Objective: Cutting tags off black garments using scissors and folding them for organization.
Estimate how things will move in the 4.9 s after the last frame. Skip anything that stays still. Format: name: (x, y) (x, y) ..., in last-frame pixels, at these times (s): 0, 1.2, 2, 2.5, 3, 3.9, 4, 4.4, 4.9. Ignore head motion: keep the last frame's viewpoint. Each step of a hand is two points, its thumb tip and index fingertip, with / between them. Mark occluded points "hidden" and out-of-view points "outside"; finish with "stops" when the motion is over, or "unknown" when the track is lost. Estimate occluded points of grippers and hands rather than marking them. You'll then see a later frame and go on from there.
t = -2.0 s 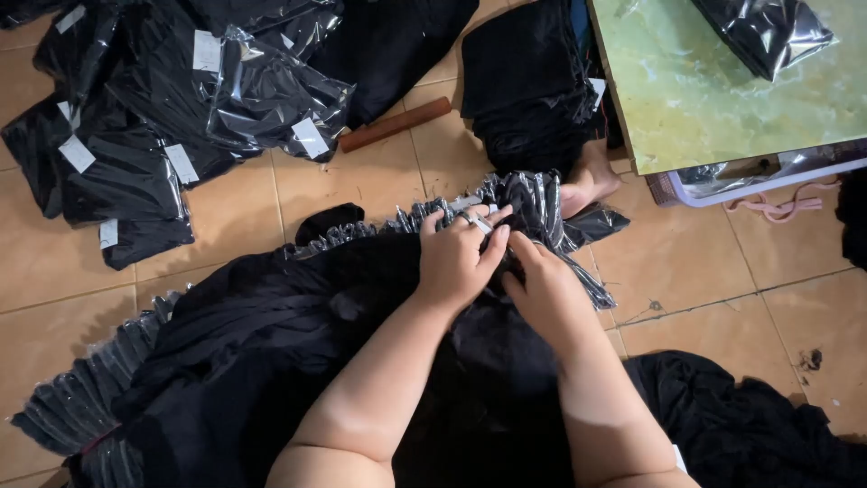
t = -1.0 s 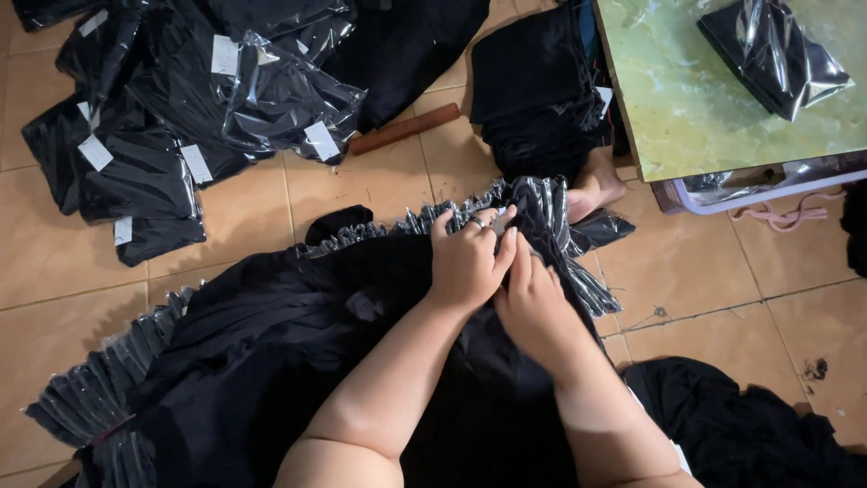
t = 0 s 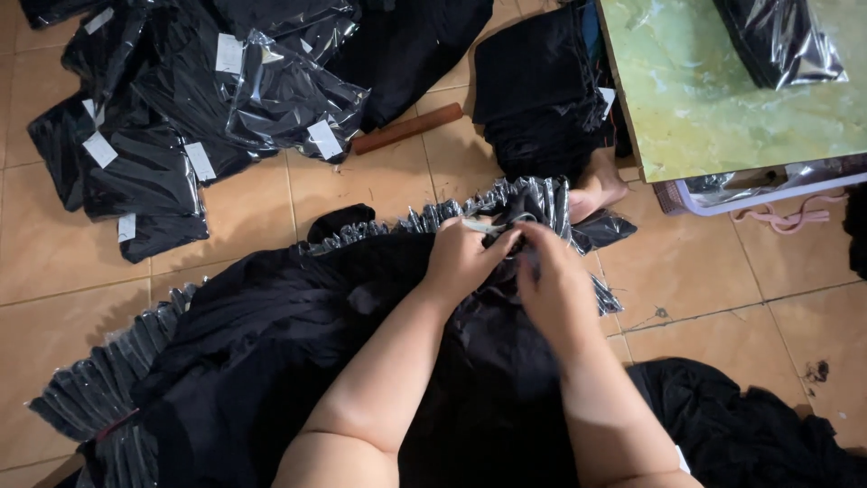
black-handled scissors: (507, 229) (542, 239) (545, 241) (548, 241) (559, 240) (623, 223) (670, 211) (665, 216) (645, 221)
left hand: (514, 233)/(500, 241) (500, 213)/(492, 207) (499, 218)/(496, 208) (497, 222)/(500, 207) (495, 225)/(506, 208) (496, 215)/(494, 210) (498, 216)/(493, 214) (491, 210)/(487, 210) (506, 226)/(507, 216)
right hand: (522, 266)/(518, 225) (536, 276)/(563, 252) (544, 274)/(567, 262) (543, 277)/(570, 260) (559, 267)/(579, 250) (606, 212)/(600, 207) (660, 225)/(638, 208) (660, 217)/(638, 212) (639, 212)/(613, 212)

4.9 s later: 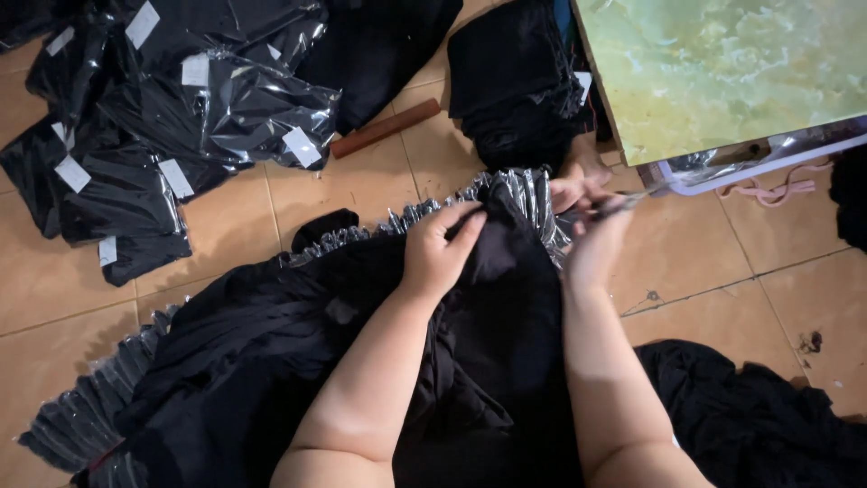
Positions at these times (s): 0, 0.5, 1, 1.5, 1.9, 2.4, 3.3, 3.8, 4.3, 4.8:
black-handled scissors: (626, 202) (549, 238) (544, 194) (583, 213) (584, 225) (579, 226) (521, 271) (592, 202) (593, 193) (591, 185)
left hand: (485, 216)/(486, 206) (498, 236)/(507, 223) (474, 255)/(479, 270) (511, 286)/(508, 187) (514, 265)/(516, 191) (491, 286)/(511, 194) (489, 234)/(498, 185) (478, 243)/(494, 222) (477, 241)/(494, 230) (477, 241)/(495, 232)
right hand: (620, 192)/(594, 195) (504, 240)/(544, 227) (538, 209)/(526, 207) (543, 236)/(563, 218) (535, 243)/(560, 223) (528, 241)/(557, 223) (506, 292)/(518, 276) (582, 237)/(558, 214) (584, 181)/(568, 188) (577, 195)/(549, 192)

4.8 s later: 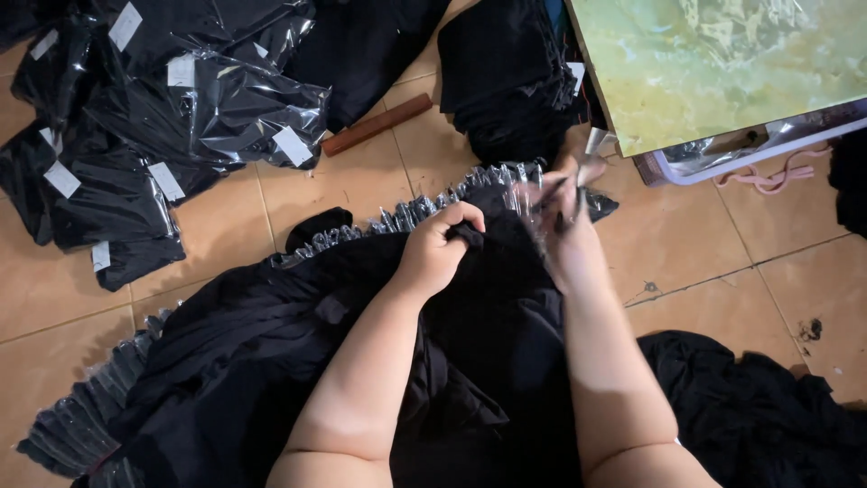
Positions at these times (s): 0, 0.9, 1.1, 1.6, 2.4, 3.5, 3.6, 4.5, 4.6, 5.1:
black-handled scissors: (583, 176) (558, 199) (560, 197) (561, 210) (539, 226) (657, 196) (662, 195) (555, 229) (563, 227) (585, 209)
left hand: (470, 238)/(487, 228) (504, 243)/(485, 217) (500, 237)/(495, 214) (498, 243)/(495, 222) (493, 217)/(479, 208) (486, 227)/(484, 220) (482, 225)/(483, 220) (481, 233)/(486, 228) (476, 232)/(484, 233) (505, 250)/(497, 225)
right hand: (569, 187)/(542, 185) (514, 225)/(533, 215) (515, 222)/(530, 213) (516, 219)/(537, 220) (493, 248)/(519, 225) (629, 173)/(636, 193) (620, 177)/(634, 194) (521, 225)/(551, 228) (526, 217)/(553, 226) (525, 224)/(555, 226)

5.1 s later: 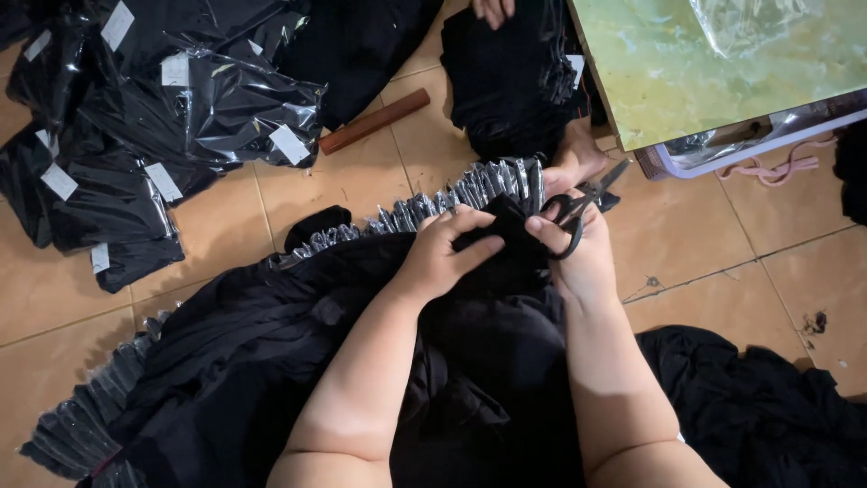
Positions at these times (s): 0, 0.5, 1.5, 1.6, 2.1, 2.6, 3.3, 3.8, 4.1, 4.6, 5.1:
black-handled scissors: (583, 203) (542, 241) (528, 233) (528, 233) (562, 210) (533, 221) (597, 204) (549, 242) (536, 246) (537, 246) (543, 248)
left hand: (503, 246)/(494, 220) (479, 210)/(480, 211) (485, 219)/(484, 218) (486, 221)/(482, 217) (485, 219)/(485, 218) (485, 217)/(483, 214) (486, 237)/(494, 223) (469, 223)/(483, 213) (474, 227)/(487, 220) stops
right hand: (523, 219)/(553, 221) (526, 276)/(566, 255) (523, 263)/(561, 253) (525, 264)/(559, 252) (517, 213)/(554, 212) (494, 255)/(522, 243) (543, 216)/(568, 217) (538, 276)/(573, 258) (526, 283)/(560, 263) (530, 283)/(563, 260) (533, 283)/(569, 261)

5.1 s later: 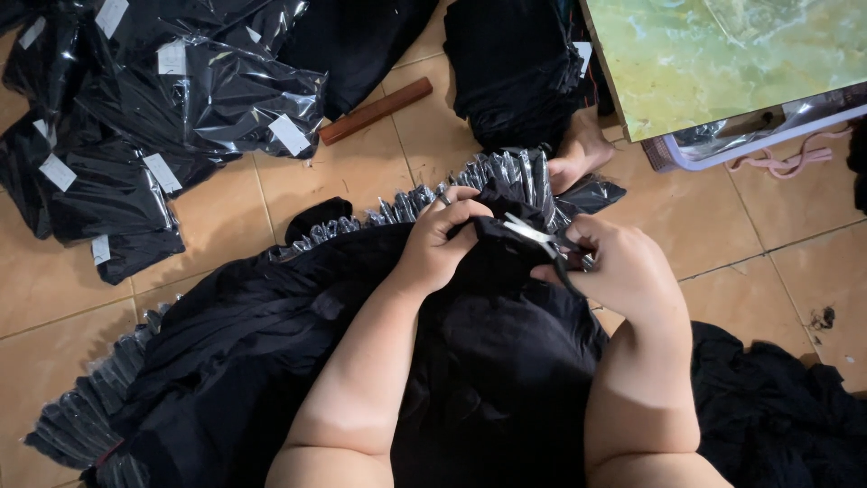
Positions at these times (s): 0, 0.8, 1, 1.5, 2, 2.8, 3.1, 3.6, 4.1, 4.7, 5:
black-handled scissors: (551, 243) (544, 242) (599, 211) (572, 219) (562, 204) (594, 182) (598, 179) (527, 246) (564, 201) (582, 203) (576, 216)
left hand: (487, 223)/(496, 220) (490, 222)/(497, 221) (490, 226)/(497, 222) (505, 258)/(497, 225) (479, 260)/(493, 218) (486, 252)/(474, 279) (487, 246)/(473, 275) (481, 230)/(469, 259) (505, 241)/(467, 221) (505, 236)/(503, 224) (491, 221)/(498, 213)
right hand: (541, 278)/(577, 257) (534, 274)/(571, 257) (567, 210)/(602, 221) (532, 242)/(557, 208) (533, 247)/(533, 211) (547, 211)/(563, 199) (540, 204)/(562, 176) (497, 272)/(514, 238) (517, 227)/(529, 216) (522, 220)/(543, 213) (541, 218)/(570, 214)

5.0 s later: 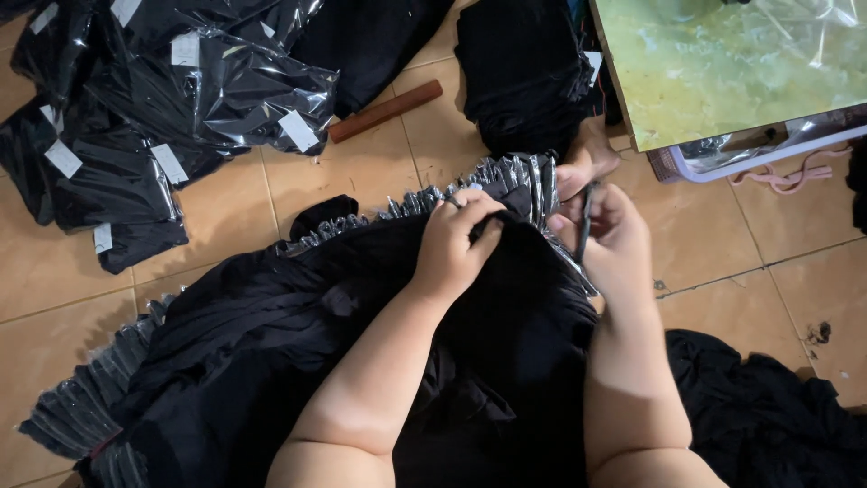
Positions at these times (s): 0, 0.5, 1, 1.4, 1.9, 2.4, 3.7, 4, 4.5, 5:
black-handled scissors: (585, 220) (544, 237) (542, 235) (577, 213) (577, 201) (607, 189) (717, 304) (674, 388) (668, 388) (713, 399)
black garment with tags: (493, 336) (493, 333) (495, 333) (494, 333) (491, 333) (488, 328) (444, 314) (451, 342) (430, 350) (448, 363)
left hand: (501, 222)/(508, 214) (492, 216)/(500, 207) (495, 219)/(499, 214) (494, 220)/(498, 215) (502, 215)/(490, 208) (430, 193)/(454, 149) (580, 375)/(602, 320) (585, 473)/(589, 379) (556, 411)/(548, 374) (581, 414)/(574, 389)
right hand: (551, 220)/(580, 217) (544, 265)/(577, 250) (546, 263)/(577, 243) (552, 224)/(582, 227) (522, 227)/(542, 219) (563, 202)/(575, 203) (696, 315)/(693, 300) (651, 382)/(642, 373) (665, 408)/(626, 385) (687, 415)/(661, 381)

